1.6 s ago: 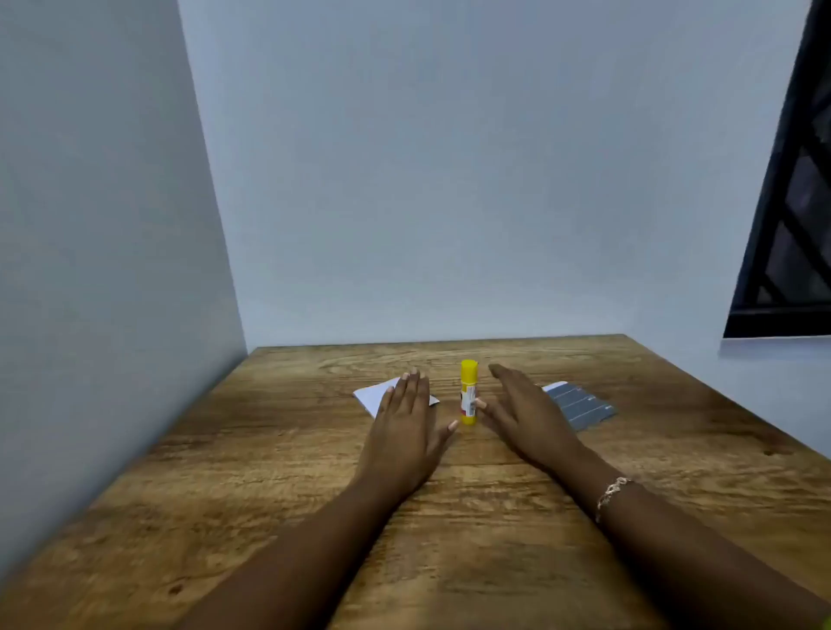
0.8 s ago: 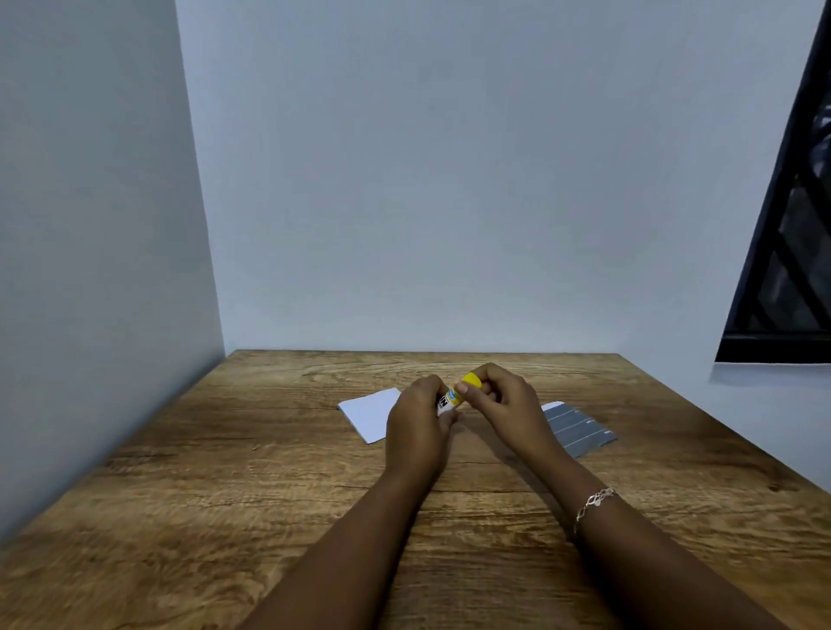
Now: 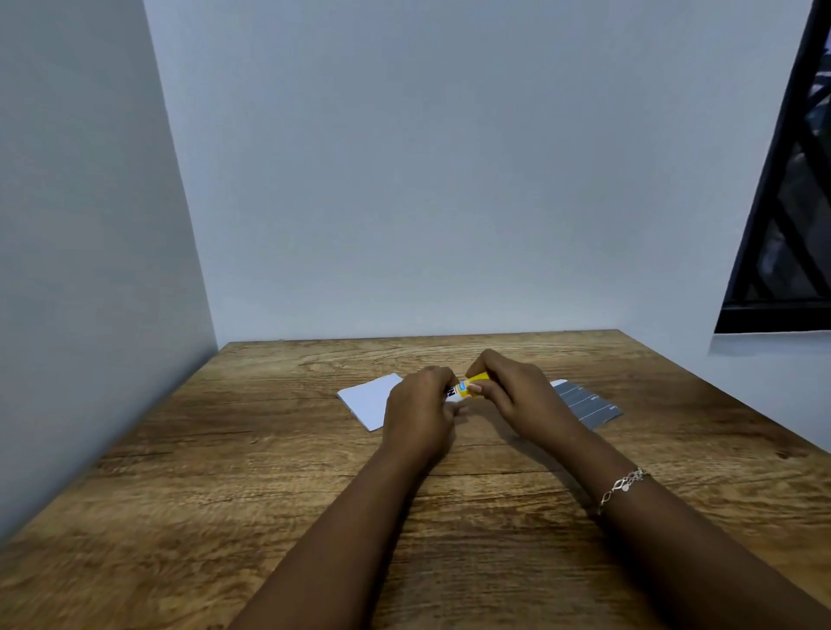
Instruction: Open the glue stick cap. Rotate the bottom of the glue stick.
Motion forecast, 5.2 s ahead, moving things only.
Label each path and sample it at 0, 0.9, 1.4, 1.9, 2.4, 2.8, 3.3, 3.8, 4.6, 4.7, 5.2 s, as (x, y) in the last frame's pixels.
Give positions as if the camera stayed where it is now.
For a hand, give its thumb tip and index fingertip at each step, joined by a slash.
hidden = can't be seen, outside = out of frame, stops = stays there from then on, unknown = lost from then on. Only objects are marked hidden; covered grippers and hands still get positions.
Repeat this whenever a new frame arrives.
glue stick: (453, 392) (456, 394) (444, 393) (441, 392) (448, 384) (453, 380) (449, 376) (431, 369) (437, 365) stops
yellow glue cap: (478, 381) (482, 388) (546, 379) (594, 428) stops
left hand: (458, 395)/(450, 392) (460, 396)/(457, 388) (452, 398)/(448, 392) (457, 401)/(441, 391) (466, 392)/(438, 387) (474, 387)/(442, 388) (468, 381)/(447, 380) (446, 371)/(433, 373) (454, 365)/(433, 367) (459, 367)/(440, 369) (452, 363)/(449, 361)
right hand: (468, 379)/(469, 378) (465, 392)/(466, 384) (532, 391)/(535, 378) (591, 445)/(581, 419) (466, 424)/(472, 399) (444, 422)/(462, 406) (437, 416)/(437, 398) (432, 402)/(432, 383) (426, 403)/(421, 377) (429, 399)/(427, 379) (435, 396)/(430, 378)

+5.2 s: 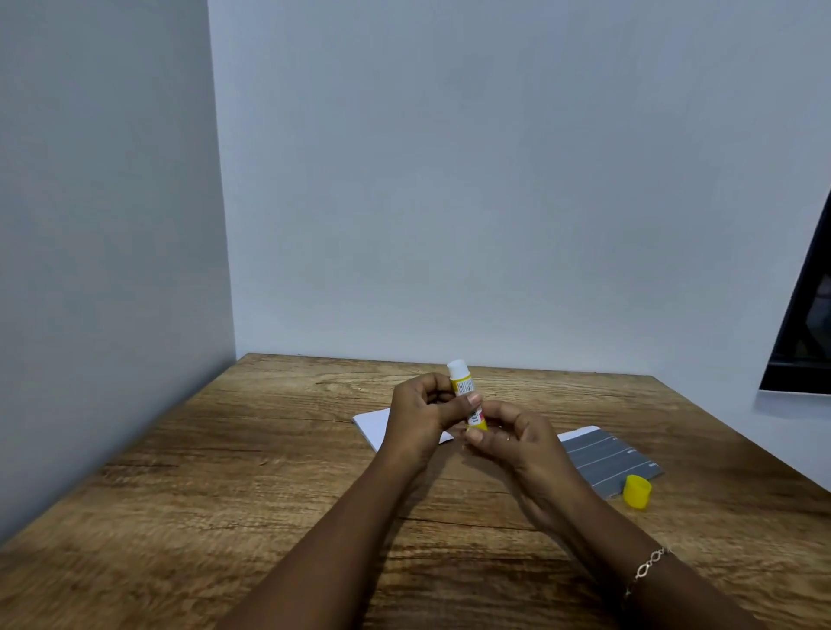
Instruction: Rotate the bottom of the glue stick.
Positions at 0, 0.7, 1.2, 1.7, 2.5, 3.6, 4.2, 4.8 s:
right hand: (461, 435)/(456, 413) (476, 429)/(468, 414) (487, 393)/(468, 416) (479, 404)/(463, 425) (468, 417)/(459, 427) (465, 433)/(454, 435) (466, 436)/(456, 410) (466, 453)/(457, 410)

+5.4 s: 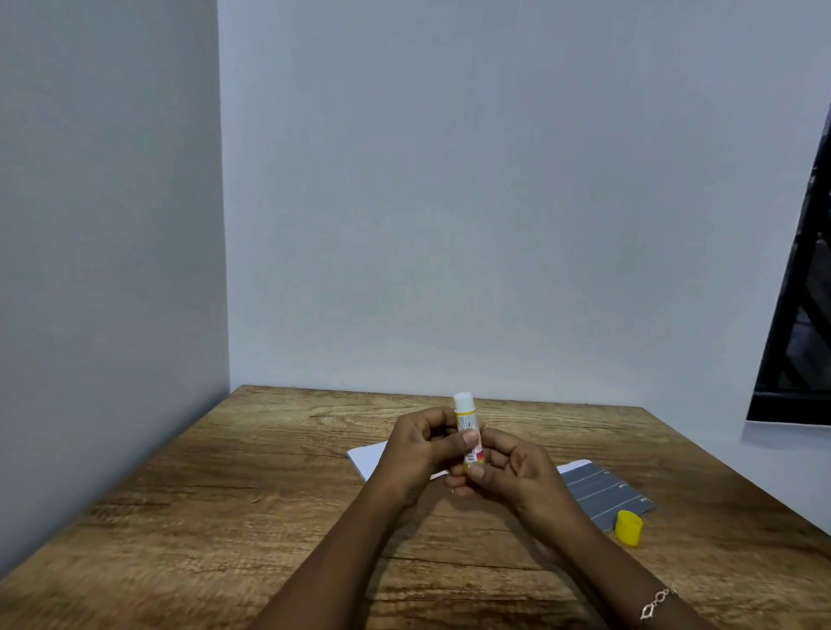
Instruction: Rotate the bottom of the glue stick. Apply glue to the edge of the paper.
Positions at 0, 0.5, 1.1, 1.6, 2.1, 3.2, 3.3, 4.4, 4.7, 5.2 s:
glue stick: (469, 430) (470, 431) (469, 435) (470, 436) (468, 432) (468, 430) (469, 430) (437, 429) (429, 438) (439, 430)
white paper square: (370, 459) (370, 459) (370, 459) (370, 459) (370, 459) (370, 459) (370, 459) (370, 459) (384, 470) (391, 465)
left hand: (480, 439)/(483, 433) (482, 442)/(479, 436) (484, 447)/(478, 441) (485, 448)/(477, 443) (480, 444)/(468, 441) (482, 446)/(472, 441) (480, 444)/(480, 438) (327, 432)/(338, 433) (370, 441)/(351, 435) (375, 451)/(363, 438)
right hand: (462, 476)/(448, 438) (457, 482)/(447, 443) (455, 479)/(447, 443) (448, 474)/(444, 439) (447, 481)/(439, 441) (449, 477)/(437, 440) (452, 477)/(442, 438) (432, 442)/(422, 446) (423, 451)/(418, 455) (431, 440)/(424, 451)

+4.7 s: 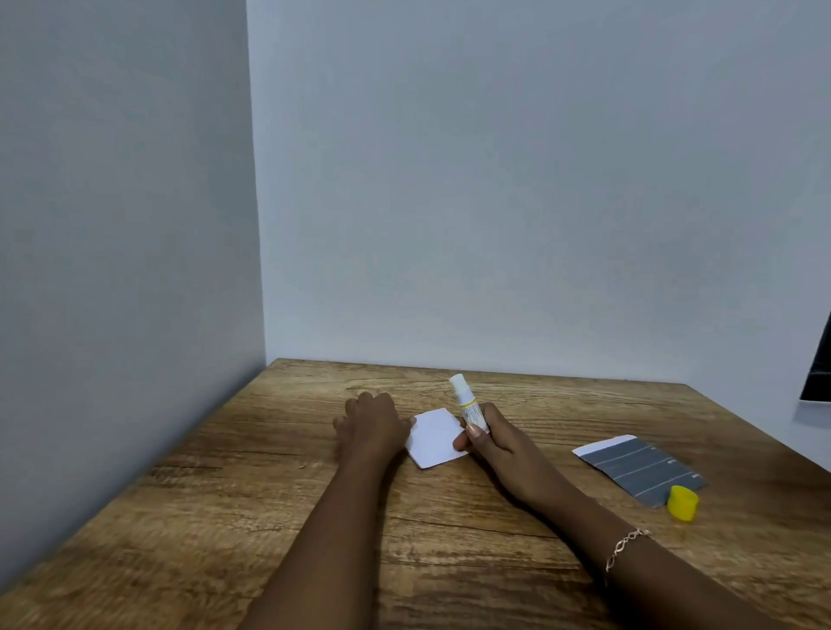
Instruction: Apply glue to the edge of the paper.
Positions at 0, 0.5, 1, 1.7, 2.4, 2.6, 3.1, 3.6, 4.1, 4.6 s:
glue stick: (471, 409) (481, 401) (541, 391) (492, 406) (463, 428) (460, 431) (464, 434) (458, 436) (475, 435) (500, 433)
white paper square: (434, 438) (438, 433) (486, 494) (452, 496) stops
left hand: (409, 412)/(388, 406) (413, 421)/(402, 409) (450, 466)/(444, 448) (527, 508)/(517, 488) (529, 534)/(506, 504) (530, 520)/(511, 499) (530, 516)/(517, 505) (530, 525)/(515, 509) (525, 521)/(512, 503) (510, 537)/(504, 494)
right hand: (466, 421)/(459, 426) (474, 411)/(467, 422) (537, 389)/(533, 371) (485, 408)/(478, 403) (445, 433)/(445, 437) (441, 439)/(438, 444) (444, 441)/(442, 446) (439, 445)/(437, 451) (458, 446)/(456, 448) (484, 450)/(482, 452)

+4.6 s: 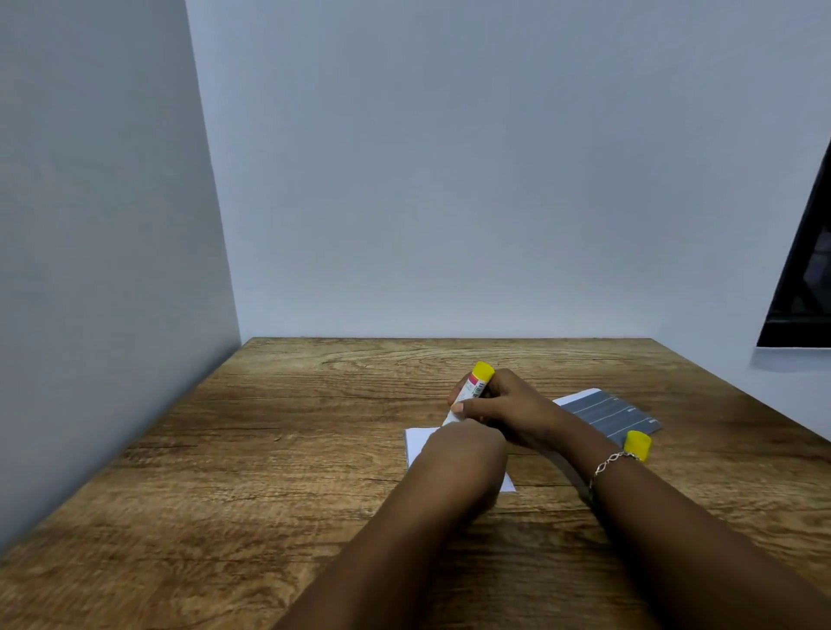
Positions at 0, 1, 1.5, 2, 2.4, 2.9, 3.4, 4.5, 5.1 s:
glue stick: (469, 394) (515, 398) (509, 404) (519, 422) (523, 442) (526, 427) (533, 402) (478, 399) (471, 425)
white paper square: (422, 446) (462, 464) (461, 465) (459, 466) (457, 466) (461, 466) (427, 435) (432, 447) (431, 449)
left hand: (479, 488)/(474, 451) (452, 439)/(456, 435) (458, 445)/(455, 441) (458, 429)/(457, 428) (461, 412)/(458, 413) (468, 440)/(451, 419) (411, 403)/(397, 397) (429, 423)/(431, 419) (431, 423)/(431, 420)
right hand: (453, 410)/(451, 413) (498, 402)/(497, 405) (491, 409)/(489, 411) (497, 432)/(499, 429) (496, 447)/(512, 449) (504, 430)/(513, 438) (511, 404)/(512, 408) (465, 404)/(468, 401) (449, 435)/(459, 435)

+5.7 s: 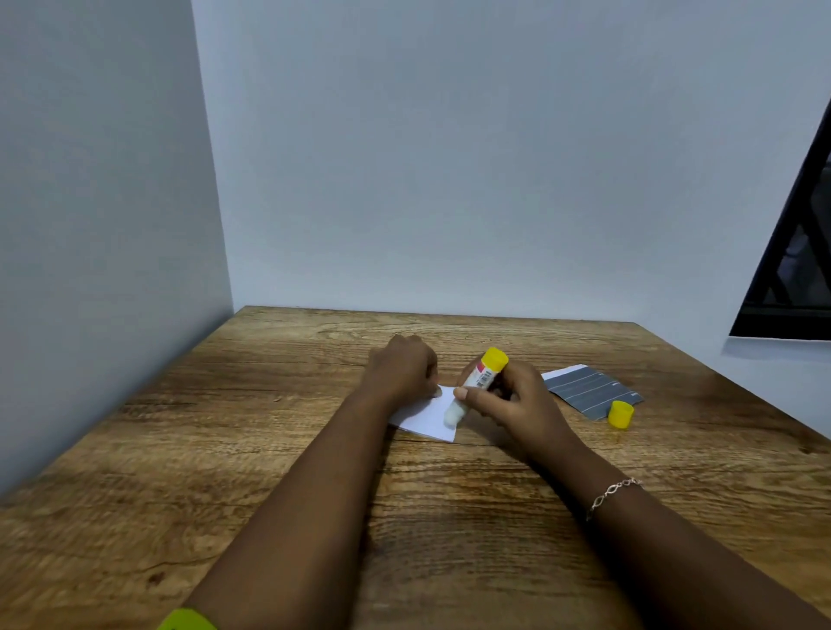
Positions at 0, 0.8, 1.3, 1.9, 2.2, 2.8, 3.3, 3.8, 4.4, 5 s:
glue stick: (476, 386) (497, 365) (499, 363) (493, 362) (486, 364) (485, 380) (489, 398) (533, 374) (668, 394) (669, 400)
white paper square: (427, 413) (440, 424) (439, 415) stops
left hand: (438, 381)/(431, 375) (443, 397)/(423, 384) (426, 378)/(406, 368) (439, 399)/(433, 389) (438, 399)/(430, 389) (439, 396)/(431, 390) (440, 397)/(434, 393) stops
right hand: (452, 388)/(459, 394) (474, 365)/(481, 372) (481, 367)/(481, 365) (479, 365)/(477, 362) (474, 367)/(471, 363) (471, 386)/(468, 382) (477, 401)/(469, 396) (524, 372)/(530, 352) (647, 397)/(654, 372) (753, 345)/(747, 348)

